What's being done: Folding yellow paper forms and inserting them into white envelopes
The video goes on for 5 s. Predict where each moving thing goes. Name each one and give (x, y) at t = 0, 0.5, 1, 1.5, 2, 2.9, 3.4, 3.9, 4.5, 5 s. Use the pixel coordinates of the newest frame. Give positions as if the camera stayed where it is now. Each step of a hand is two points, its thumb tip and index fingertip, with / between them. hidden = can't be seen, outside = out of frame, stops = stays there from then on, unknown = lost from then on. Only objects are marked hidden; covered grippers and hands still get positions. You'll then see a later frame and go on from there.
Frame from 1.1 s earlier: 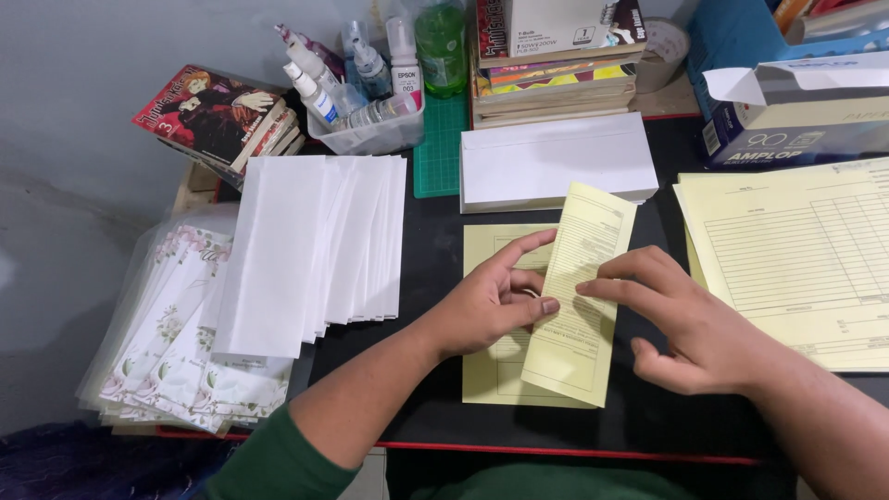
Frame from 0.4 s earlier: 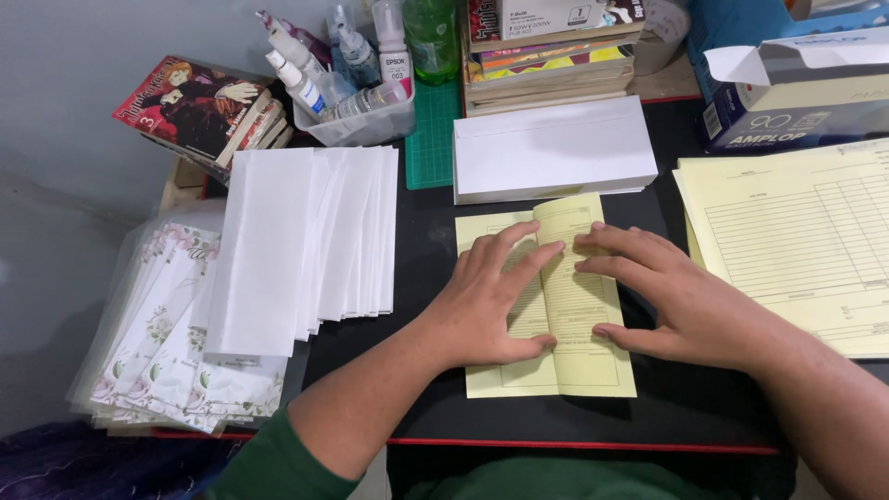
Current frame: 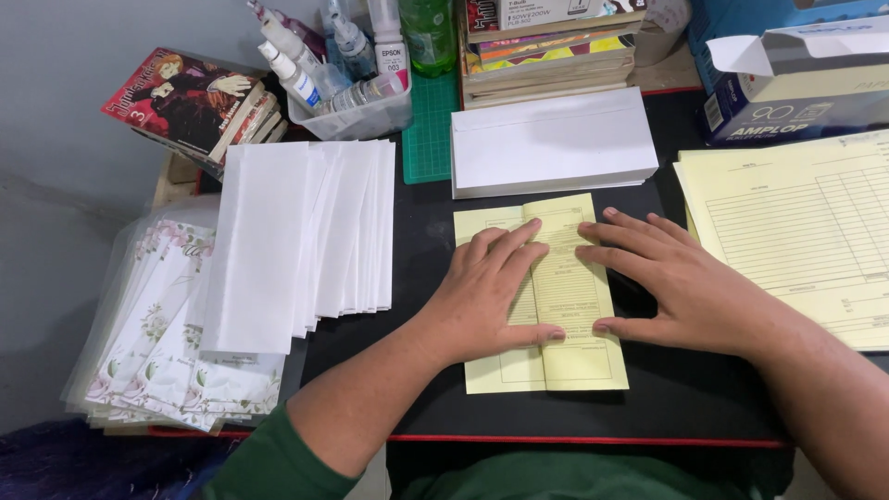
yellow paper form: (540, 297) (534, 295) (537, 294) (539, 297) (536, 298) (537, 298) (537, 298) (540, 296) (629, 267) (535, 297)
left hand: (560, 333)/(545, 248) (557, 336)/(541, 233) (562, 343)/(542, 230) (564, 348)/(543, 229) (564, 367)/(541, 230) (566, 387)/(536, 225) (565, 385)/(540, 222) (566, 383)/(532, 211) (418, 216)/(429, 168) (482, 261)/(455, 217)
right hand: (596, 331)/(573, 250) (590, 334)/(571, 234) (592, 333)/(574, 230) (578, 309)/(575, 215) (581, 323)/(567, 235) (631, 413)/(591, 367) (543, 325)/(530, 243) (577, 287)/(594, 191) (659, 309)/(657, 273) (623, 296)/(572, 302)

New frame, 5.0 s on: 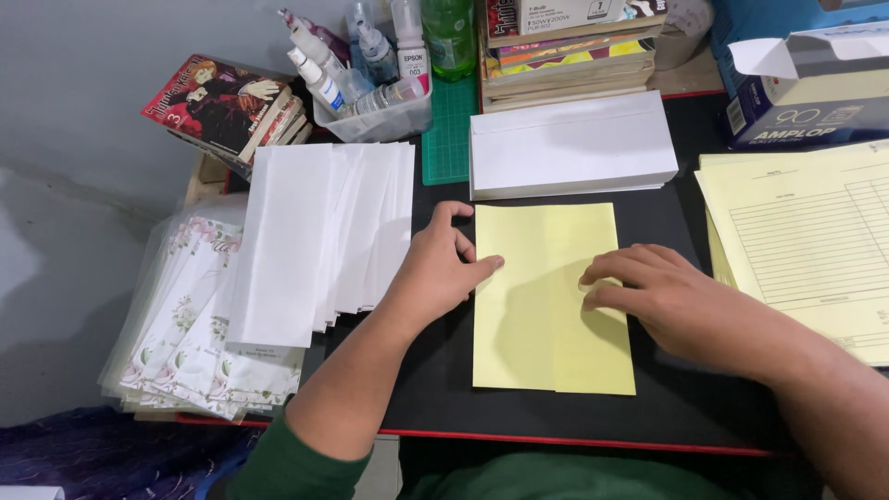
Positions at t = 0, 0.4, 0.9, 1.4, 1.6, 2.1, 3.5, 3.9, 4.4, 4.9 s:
yellow paper form: (551, 297) (561, 296) (578, 295) stops
left hand: (500, 261)/(473, 217) (528, 263)/(499, 252) (566, 306)/(543, 254) (582, 328)/(583, 260) (587, 336)/(586, 257) (594, 342)/(593, 253) (599, 357)/(558, 215) (560, 271)/(557, 215) (562, 400)/(549, 235) (568, 330)/(545, 235)
right hand: (641, 299)/(589, 304) (598, 306)/(583, 280) (609, 291)/(597, 270) (623, 303)/(611, 241) (624, 317)/(611, 238) (625, 330)/(613, 238) (590, 332)/(587, 230) stops

